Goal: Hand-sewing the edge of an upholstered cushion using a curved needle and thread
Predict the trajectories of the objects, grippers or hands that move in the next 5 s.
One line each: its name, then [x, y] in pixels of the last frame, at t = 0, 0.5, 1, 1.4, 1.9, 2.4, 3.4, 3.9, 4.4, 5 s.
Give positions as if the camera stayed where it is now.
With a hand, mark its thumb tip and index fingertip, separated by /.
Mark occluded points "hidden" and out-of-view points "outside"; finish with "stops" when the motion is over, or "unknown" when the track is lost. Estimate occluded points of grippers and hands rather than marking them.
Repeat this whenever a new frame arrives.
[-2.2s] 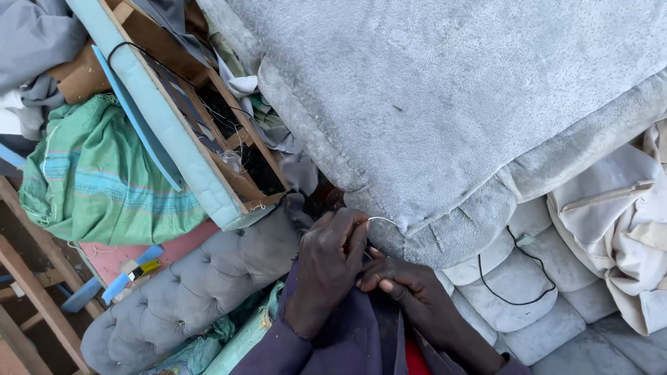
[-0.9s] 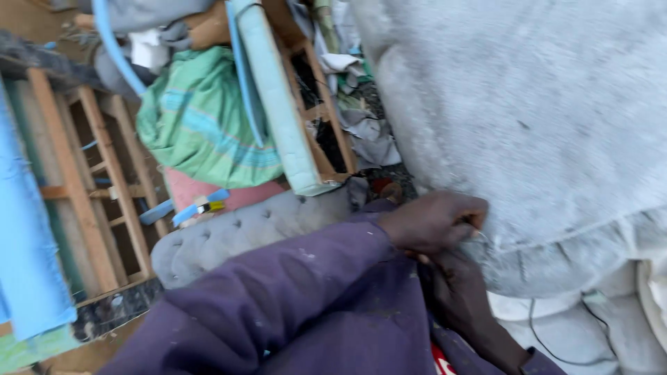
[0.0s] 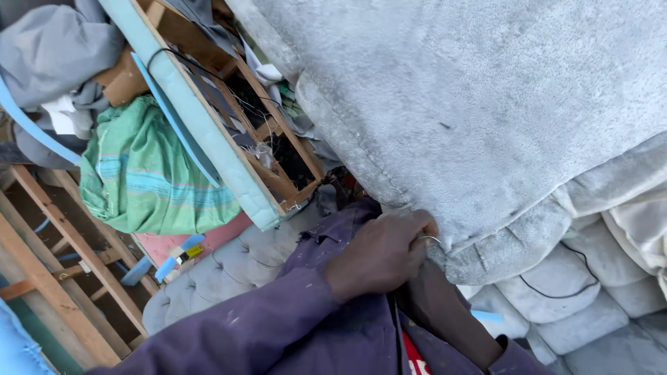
curved needle with thread: [431, 239] [421, 235] [437, 242] [437, 239] [436, 236] [434, 236] [442, 242] [442, 249] hidden hidden
left hand: [427, 242]/[432, 238] [406, 231]/[395, 238] [434, 234]/[438, 232] [436, 241]/[423, 241] [416, 232]/[418, 222] [421, 217]/[422, 222] [429, 228]/[440, 225] [435, 236]/[434, 232] [411, 233]/[420, 215] [445, 233]/[432, 233]
right hand: [374, 276]/[365, 269] [417, 370]/[404, 356] [472, 246]/[450, 230] [462, 242]/[451, 224] [450, 255]/[447, 248] [450, 255]/[449, 251] [449, 253]/[448, 254] [451, 255]/[449, 251] [436, 234]/[429, 227] [460, 239]/[450, 239]

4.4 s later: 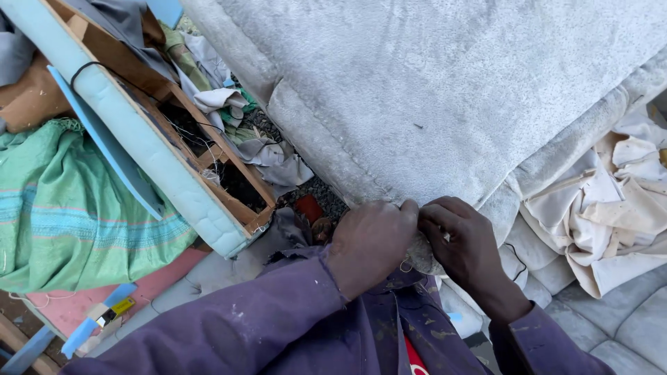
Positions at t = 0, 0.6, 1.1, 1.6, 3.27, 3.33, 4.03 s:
left hand: [398, 223]/[402, 206] [425, 222]/[412, 225] [416, 220]/[409, 206] [421, 215]/[404, 219] [453, 183]/[492, 216] [459, 193]/[497, 228] [355, 204]/[339, 202]
right hand: [421, 221]/[414, 216] [439, 225]/[431, 226] [437, 222]/[426, 214] [416, 219]/[417, 195] unknown

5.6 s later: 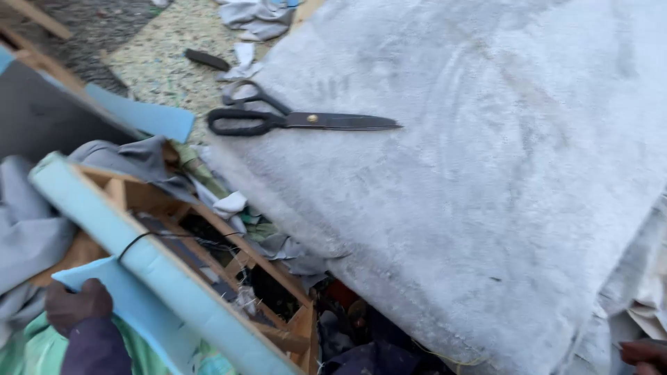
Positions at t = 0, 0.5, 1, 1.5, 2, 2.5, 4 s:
light blue foam sheet: [133, 310] [294, 285] outside [397, 315] stops
small blue foam scrap: hidden hidden [287, 350] [273, 294] [522, 348] [522, 349] hidden
left hand: [89, 280]/[80, 283] outside/[292, 362] [308, 336]/[306, 334] [280, 302]/[268, 283] [534, 363]/[527, 340] [528, 361]/[507, 346] [550, 363]/[544, 359]

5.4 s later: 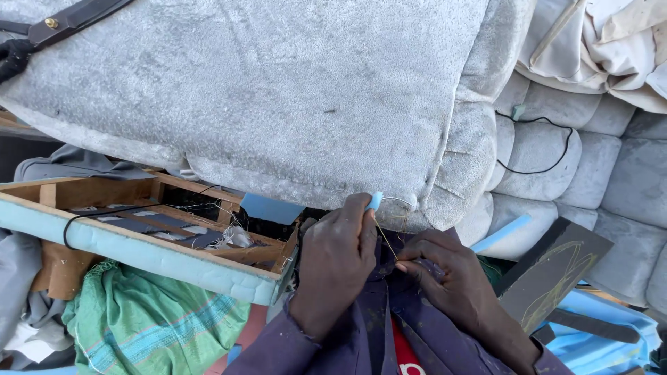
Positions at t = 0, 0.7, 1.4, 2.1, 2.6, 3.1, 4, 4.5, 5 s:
curved needle with thread: [397, 199] [401, 199] [398, 199] [395, 198] [395, 198] [351, 231] [300, 271] [270, 243] [295, 233]
small blue foam scrap: [374, 201] [385, 202] [415, 204] [328, 78] stops
left hand: [373, 213]/[373, 204] [378, 211]/[384, 195] [402, 204]/[401, 210] [331, 119]/[311, 61] [375, 191]/[383, 167] [443, 244]/[443, 235] [310, 280]/[321, 291] [276, 251]/[285, 244] [308, 244]/[312, 232]
right hand: [399, 263]/[397, 263] [409, 186]/[419, 179] [405, 185]/[416, 174] [415, 221]/[418, 227] [412, 214]/[420, 221] [443, 248]/[459, 273] [442, 255]/[432, 276] [463, 239]/[440, 249] [381, 286]/[380, 274]

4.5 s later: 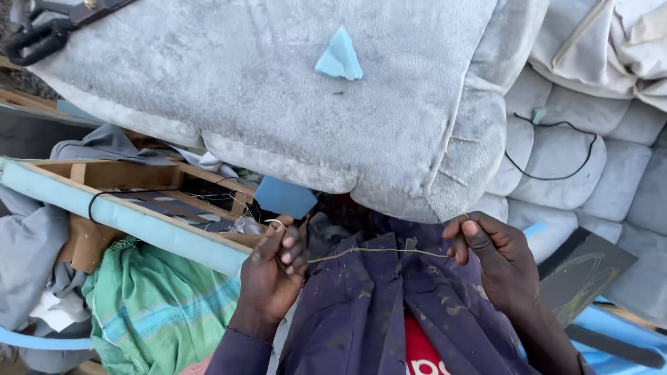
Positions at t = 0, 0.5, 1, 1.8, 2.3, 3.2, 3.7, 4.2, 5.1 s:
curved needle with thread: [275, 221] [297, 206] [394, 205] [398, 189] [400, 191] hidden hidden [317, 227] [398, 179]
left hand: [280, 229]/[290, 223] [309, 217]/[314, 206] [369, 209]/[379, 196] [387, 200]/[387, 213] [382, 200]/[390, 201] [406, 192]/[409, 192] [426, 203]/[429, 200] [319, 246]/[327, 248] [382, 191]/[382, 190]
right hand: [466, 223]/[443, 235] [380, 267]/[379, 255] [425, 220]/[439, 210] [426, 215]/[426, 221] [421, 220]/[422, 222] [438, 209]/[469, 233] [453, 220]/[474, 240] [399, 240]/[380, 215] [484, 202]/[469, 224]

